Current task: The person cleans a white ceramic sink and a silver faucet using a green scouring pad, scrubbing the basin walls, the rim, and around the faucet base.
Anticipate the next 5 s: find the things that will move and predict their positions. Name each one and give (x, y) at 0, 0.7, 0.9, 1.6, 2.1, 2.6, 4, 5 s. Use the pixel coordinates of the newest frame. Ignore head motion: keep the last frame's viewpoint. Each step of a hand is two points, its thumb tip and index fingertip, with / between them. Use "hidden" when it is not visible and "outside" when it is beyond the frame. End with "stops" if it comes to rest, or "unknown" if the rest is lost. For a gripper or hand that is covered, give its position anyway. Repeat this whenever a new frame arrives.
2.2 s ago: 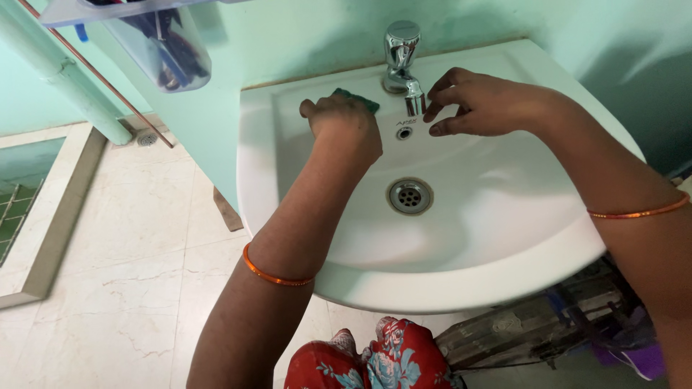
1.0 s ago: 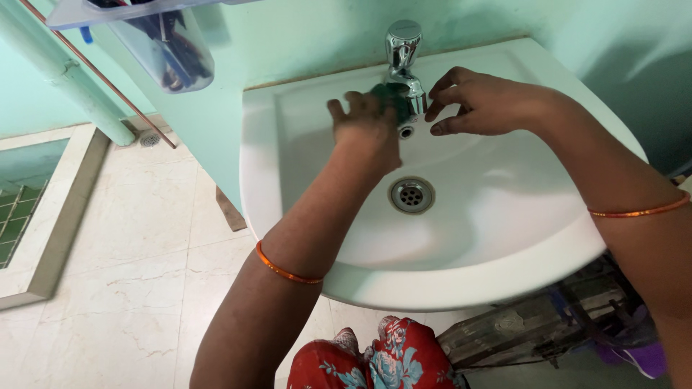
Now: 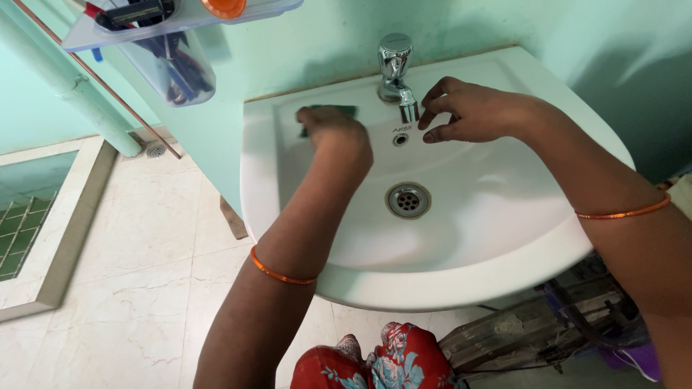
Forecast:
green scouring pad: (329, 117) (362, 112) (308, 121) (301, 148) (305, 152) (309, 144) (302, 136) (322, 113)
left hand: (353, 150)/(339, 131) (366, 143)/(358, 124) (341, 161)/(324, 136) (336, 161)/(327, 139) (340, 167)/(332, 142) (343, 159)/(335, 141) (344, 159)/(332, 140) (344, 148)/(323, 114)

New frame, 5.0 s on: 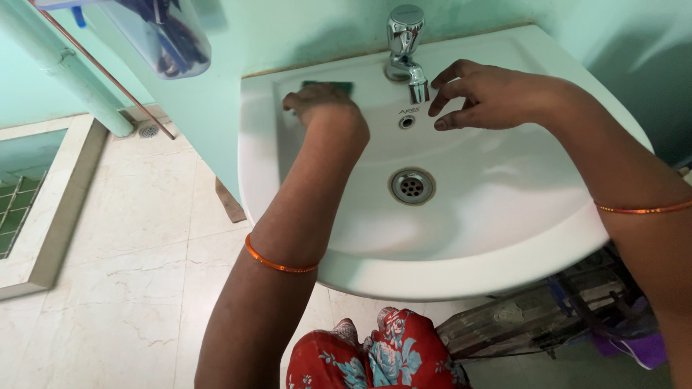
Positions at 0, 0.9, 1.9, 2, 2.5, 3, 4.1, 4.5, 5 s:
green scouring pad: (325, 92) (313, 94) (400, 123) (409, 126) (447, 122) (447, 89) (444, 76) (441, 82) (455, 73)
left hand: (348, 131)/(326, 94) (347, 131)/(325, 99) (392, 102)/(392, 99) (403, 126)/(399, 121) (409, 140)/(395, 133) (392, 131)/(382, 106) (401, 145)/(382, 124) (401, 148)/(381, 126) (401, 153)/(383, 130)
right hand: (434, 128)/(437, 112) (439, 127)/(435, 113) (431, 117)/(430, 108) (432, 122)/(431, 110) (455, 108)/(450, 98) (449, 88)/(449, 76) (458, 76)/(453, 65) (446, 76)/(445, 73) (445, 89)/(454, 66)

